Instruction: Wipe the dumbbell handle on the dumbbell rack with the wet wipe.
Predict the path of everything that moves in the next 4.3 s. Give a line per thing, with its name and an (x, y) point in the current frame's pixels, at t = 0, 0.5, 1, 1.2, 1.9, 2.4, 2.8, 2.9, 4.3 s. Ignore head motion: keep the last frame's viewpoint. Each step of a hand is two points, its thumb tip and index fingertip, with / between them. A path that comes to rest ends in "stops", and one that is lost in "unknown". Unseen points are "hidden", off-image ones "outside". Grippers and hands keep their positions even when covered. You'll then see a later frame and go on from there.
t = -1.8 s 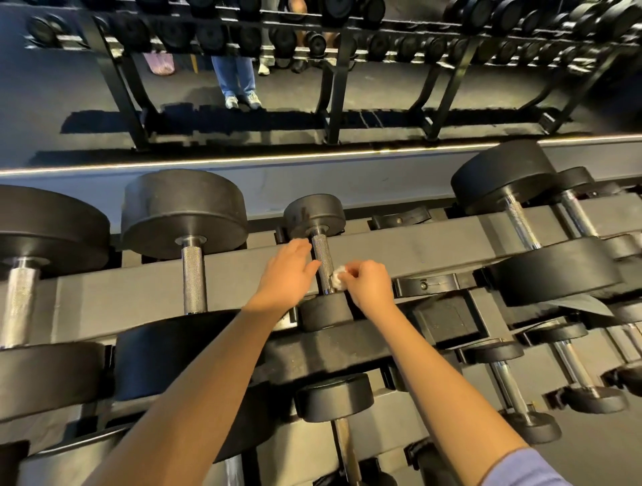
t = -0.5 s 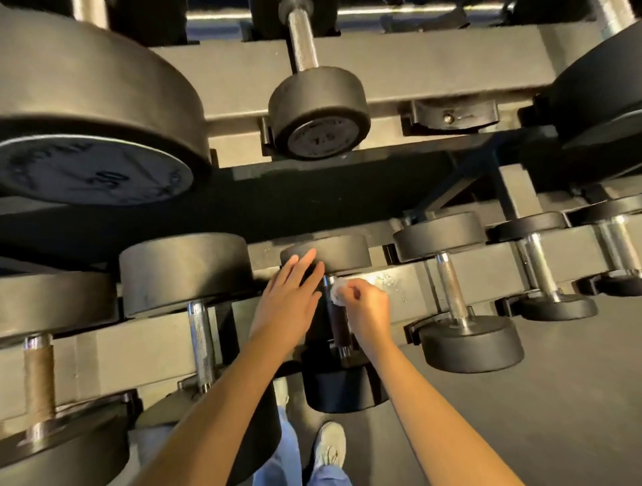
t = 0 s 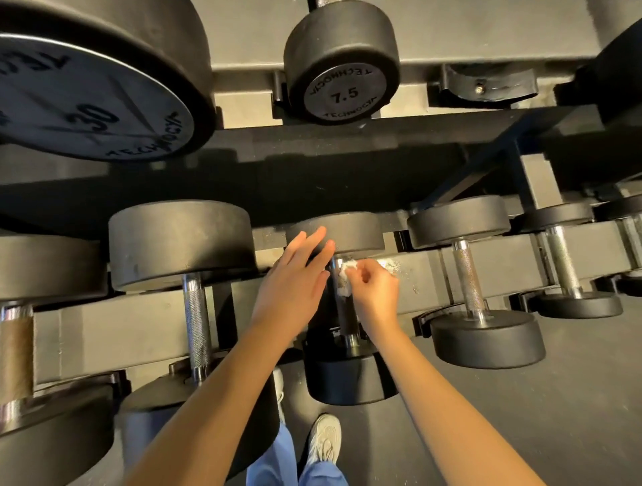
crumpled white wet wipe: (346, 276) (343, 279) (345, 290) (347, 302) (349, 283) (349, 278) (349, 271) (347, 280) (345, 315)
left hand: (325, 268)/(330, 233) (324, 268)/(330, 232) (325, 269)/(329, 231) (327, 269)/(330, 232) (326, 269)/(329, 232) (326, 269)/(328, 233) (327, 269)/(329, 232) (328, 269)/(329, 232) (347, 313)/(347, 303)
right hand: (350, 268)/(350, 281) (346, 270)/(344, 278) (348, 286)/(343, 292) (344, 309)/(342, 297) (351, 282)/(352, 277) (352, 278)/(355, 289) (352, 272)/(351, 280) (351, 281)/(354, 293) (355, 318)/(347, 309)

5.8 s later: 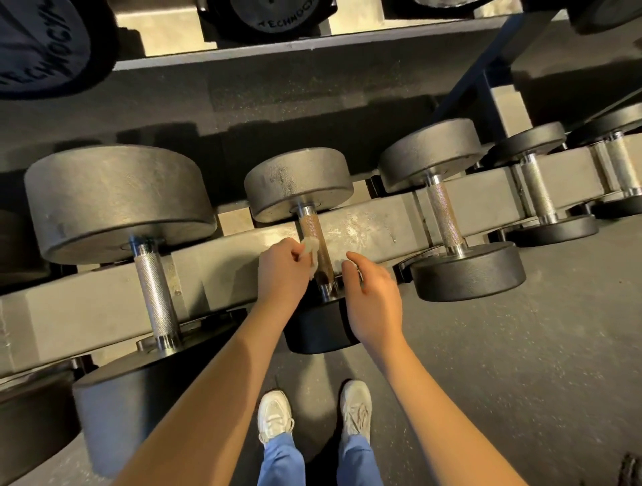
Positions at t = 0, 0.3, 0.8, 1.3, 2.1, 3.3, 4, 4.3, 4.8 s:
crumpled white wet wipe: (311, 250) (321, 268) (402, 243) (439, 201) (439, 204) (441, 202) (453, 228) (462, 227) (453, 205)
left hand: (306, 245)/(309, 253) (314, 265)/(315, 273) (399, 230)/(400, 238) (439, 204)/(441, 214) (431, 201)/(437, 207) (437, 198)/(438, 208) (449, 226)/(452, 233) (467, 222)/(464, 216) (442, 180)/(438, 146)
right hand: (347, 263)/(345, 251) (352, 263)/(345, 264) (465, 234)/(468, 233) (480, 224)/(476, 216) (486, 224)/(472, 223) (484, 225)/(469, 227) (488, 226)/(473, 226) (478, 224)/(464, 214) (447, 210)/(457, 208)

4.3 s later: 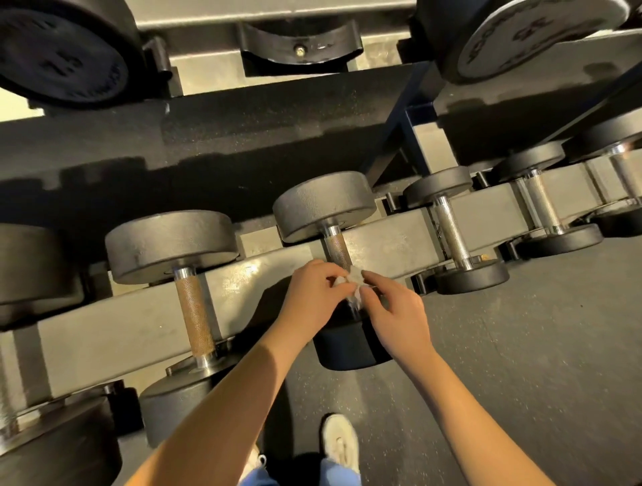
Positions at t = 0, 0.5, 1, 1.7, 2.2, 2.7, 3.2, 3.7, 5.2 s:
crumpled white wet wipe: (350, 285) (349, 257) (346, 249) (343, 239) (343, 241) (343, 237) (351, 281) (367, 275) (450, 221)
left hand: (353, 280)/(354, 272) (320, 238)/(316, 202) (320, 238)/(316, 202) (320, 237)/(316, 201) (320, 239)/(316, 202) (319, 239)/(314, 202) (319, 237)/(315, 200) (327, 231)/(320, 202) (442, 200)/(436, 174)
right hand: (362, 283)/(356, 270) (345, 262)/(352, 261) (342, 252)/(349, 257) (340, 241)/(349, 245) (340, 241)/(348, 245) (340, 239)/(349, 245) (348, 286)/(354, 280) (368, 280)/(370, 278) (454, 222)/(455, 225)

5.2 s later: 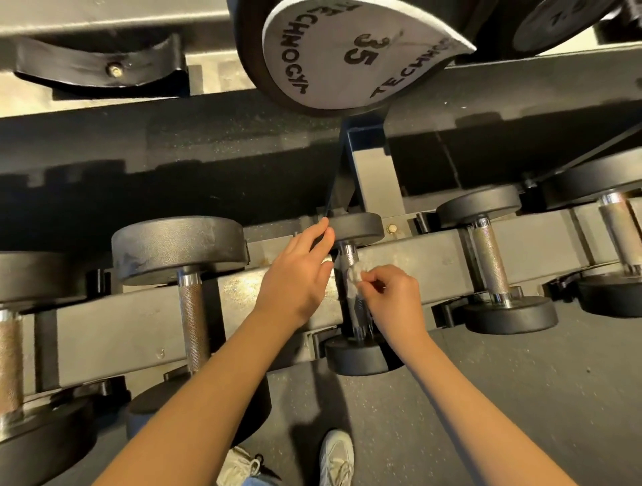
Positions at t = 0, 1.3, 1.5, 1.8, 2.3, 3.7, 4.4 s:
crumpled white wet wipe: (355, 278) (352, 286) (355, 296) (359, 306) (359, 305) (347, 263) (350, 302)
left hand: (330, 256)/(330, 221) (329, 258)/(330, 220) (329, 258)/(330, 219) (329, 258)/(330, 219) (329, 260)/(329, 219) (345, 257)/(345, 252) (347, 301)/(351, 308)
right hand: (360, 279)/(361, 282) (357, 284)/(359, 277) (360, 291)/(363, 291) (364, 308)/(365, 307) (365, 305)/(366, 310) (379, 307)/(378, 289) (383, 308)/(379, 290)

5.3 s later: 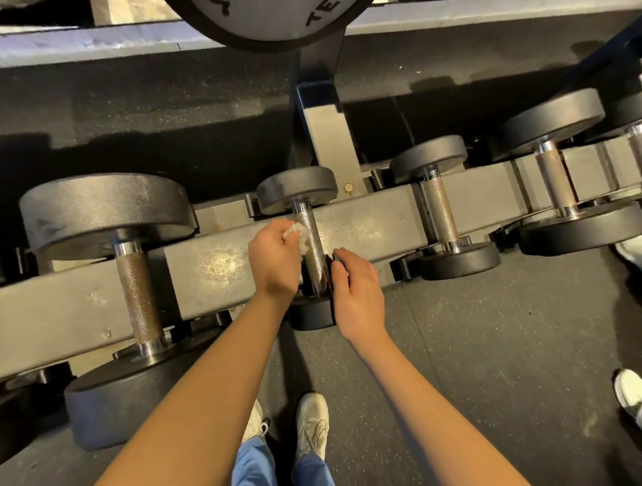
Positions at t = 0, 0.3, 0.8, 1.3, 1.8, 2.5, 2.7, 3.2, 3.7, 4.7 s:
crumpled white wet wipe: (299, 238) (303, 253) (311, 262) (305, 251) (268, 236) outside outside outside outside outside
left hand: (292, 226)/(297, 220) (306, 250)/(299, 229) (303, 253)/(308, 262) (303, 255)/(308, 272) (258, 228)/(258, 239) outside outside outside outside outside
right hand: (337, 263)/(333, 249) (338, 264)/(331, 253) (336, 264)/(329, 256) (336, 263)/(328, 263) (342, 232)/(333, 215) outside outside outside outside outside

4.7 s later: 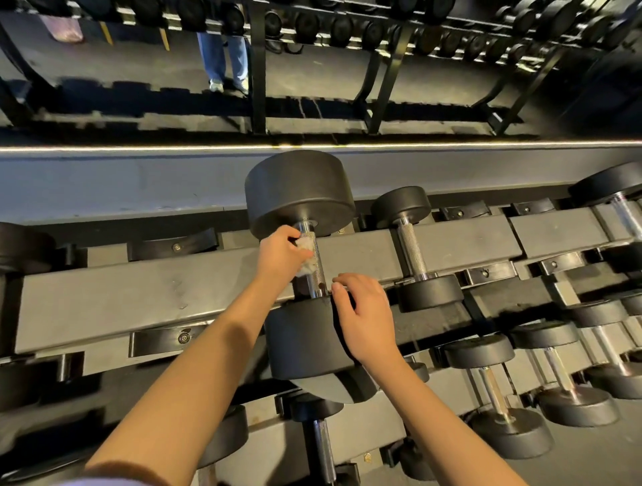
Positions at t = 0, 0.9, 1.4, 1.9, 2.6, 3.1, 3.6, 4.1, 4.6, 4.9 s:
crumpled white wet wipe: (306, 253) (308, 256) (313, 267) (320, 258) (315, 244) (308, 234) (311, 239) (317, 283) (314, 281) (307, 245)
left hand: (310, 252)/(302, 241) (308, 247)/(303, 254) (310, 267)/(307, 271) (313, 253)/(316, 246) (287, 210)/(287, 180) stops
right hand: (337, 283)/(329, 282) (337, 283)/(329, 288) (336, 283)/(330, 285) (329, 260)/(328, 241) (317, 237)/(317, 236) (315, 236)/(315, 246) (320, 244)/(315, 245) (323, 286)/(326, 274) (321, 280)/(324, 274) (311, 255)/(319, 256)

